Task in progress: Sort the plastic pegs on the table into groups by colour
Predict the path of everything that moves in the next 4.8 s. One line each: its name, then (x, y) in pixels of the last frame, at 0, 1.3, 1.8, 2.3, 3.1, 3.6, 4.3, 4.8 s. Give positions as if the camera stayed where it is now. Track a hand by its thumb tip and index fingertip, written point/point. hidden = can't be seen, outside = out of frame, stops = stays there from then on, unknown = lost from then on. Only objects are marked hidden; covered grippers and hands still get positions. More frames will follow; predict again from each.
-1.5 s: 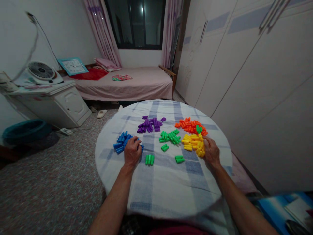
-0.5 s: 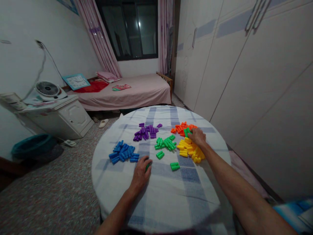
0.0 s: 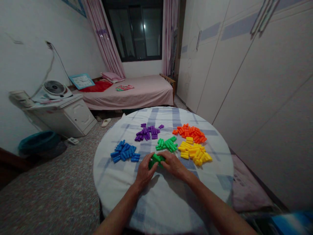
pile of green pegs: (167, 144) (167, 144) (167, 144) (167, 144) (162, 158) (156, 164) stops
pile of yellow pegs: (195, 152) (190, 151) (195, 152) (200, 155) (203, 157) (200, 155) stops
green triple peg: (152, 164) (151, 170) (153, 168) hidden hidden hidden hidden hidden
green peg block: (157, 158) (157, 162) (159, 165) hidden hidden hidden hidden hidden
left hand: (156, 162)/(156, 154) (153, 161)/(153, 159) (158, 171)/(157, 157) (166, 161)/(162, 145) (171, 150)/(170, 147) (160, 154)/(159, 146) (176, 145)/(177, 140) (168, 155)/(167, 155)
right hand: (163, 163)/(157, 157) (194, 146)/(189, 143) (170, 166)/(169, 157) (182, 140)/(180, 136) (182, 141)/(179, 138) (179, 143)/(176, 140) stops

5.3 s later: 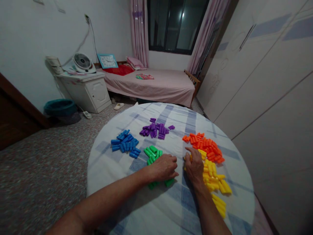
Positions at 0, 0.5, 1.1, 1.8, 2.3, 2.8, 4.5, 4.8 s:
pile of green pegs: (154, 164) (151, 171) stops
pile of yellow pegs: (214, 179) (214, 179) (191, 160) (180, 147) (180, 147) (173, 148) (180, 146) (180, 146)
pile of orange pegs: (205, 146) (205, 146) (205, 146) (201, 140) (196, 136) (188, 135) stops
pile of blue pegs: (126, 143) (126, 143) (126, 143) (126, 143) (126, 143) (126, 143) hidden (138, 144)
left hand: (178, 177)/(173, 173) (154, 154)/(155, 147) (155, 154)/(156, 149) stops
right hand: (188, 154)/(185, 149) (208, 177)/(220, 159) (191, 170)/(203, 157) (204, 147)/(211, 141) (200, 138)/(204, 136) (199, 139)/(199, 136) (198, 147)/(198, 142) (198, 147)/(198, 142)

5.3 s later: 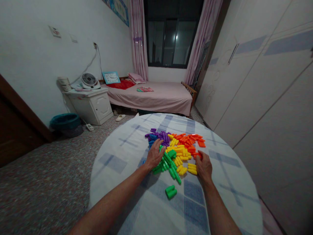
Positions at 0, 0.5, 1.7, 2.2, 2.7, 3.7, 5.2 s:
pile of green pegs: (167, 163) (166, 163) (165, 152) (149, 139) (141, 129) stops
pile of yellow pegs: (181, 155) (181, 155) (178, 151) (165, 149) (169, 152) (163, 150) (165, 157)
pile of orange pegs: (190, 142) (190, 142) (189, 141) (187, 141) (185, 143) (178, 154) (174, 151)
pile of blue pegs: (151, 145) (153, 152) (156, 152) (146, 145) (145, 140) (140, 133) (140, 133)
left hand: (164, 147)/(163, 141) (149, 197)/(150, 162) (156, 139)/(156, 134) (155, 137)/(156, 134) (156, 137)/(156, 133) (156, 136)/(155, 133) (151, 132)/(152, 130)
right hand: (198, 156)/(198, 151) (198, 156)/(197, 151) (189, 154)/(190, 151) (194, 144)/(195, 139) (188, 139)/(188, 137) (185, 130)/(185, 130) (159, 130)/(156, 130)

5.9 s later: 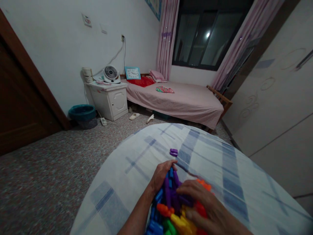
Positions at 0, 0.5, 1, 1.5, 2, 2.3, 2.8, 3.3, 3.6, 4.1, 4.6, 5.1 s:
pile of green pegs: (170, 228) (170, 228) (170, 224) (179, 209) (179, 217) (179, 217) (178, 225) (174, 219) (174, 220) (173, 218) (171, 222) (171, 222)
pile of yellow pegs: (183, 224) (190, 229) (190, 204) (193, 190) (195, 197) (191, 197) (182, 196) (181, 194) (181, 193) (181, 197) (183, 204) (183, 204)
pile of orange pegs: (202, 206) (215, 220) (214, 206) (218, 194) (220, 210) (214, 204) (204, 195) (202, 194) (201, 193) (198, 201) (197, 196) (194, 194)
pile of blue pegs: (156, 210) (153, 234) (153, 234) (153, 234) (153, 234) (153, 234) (153, 234) hidden hidden hidden hidden hidden
pile of purple pegs: (173, 193) (178, 193) (175, 185) (175, 183) (175, 184) (175, 184) (174, 184) (175, 182) (174, 181) (171, 182) (175, 181) (175, 181)
left hand: (171, 161)/(179, 163) (179, 170)/(184, 169) (178, 171)/(183, 170) (176, 168)/(180, 168) (176, 169)/(180, 167) (179, 172)/(182, 168) (179, 173)/(182, 169) (178, 171)/(181, 168) (178, 171)/(180, 167) stops

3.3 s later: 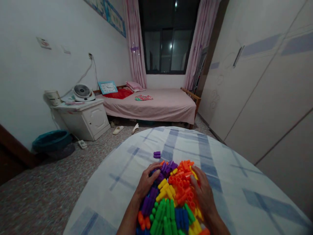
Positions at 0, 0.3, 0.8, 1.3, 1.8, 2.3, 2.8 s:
pile of yellow pegs: (166, 191) (166, 190) (166, 193) (168, 199) stops
pile of orange pegs: (184, 183) (184, 183) (179, 191) (180, 187) (177, 186) stops
right hand: (191, 176)/(191, 168) (196, 174)/(195, 167) (184, 180)/(178, 170) (199, 175)/(195, 167) (184, 181)/(181, 172) stops

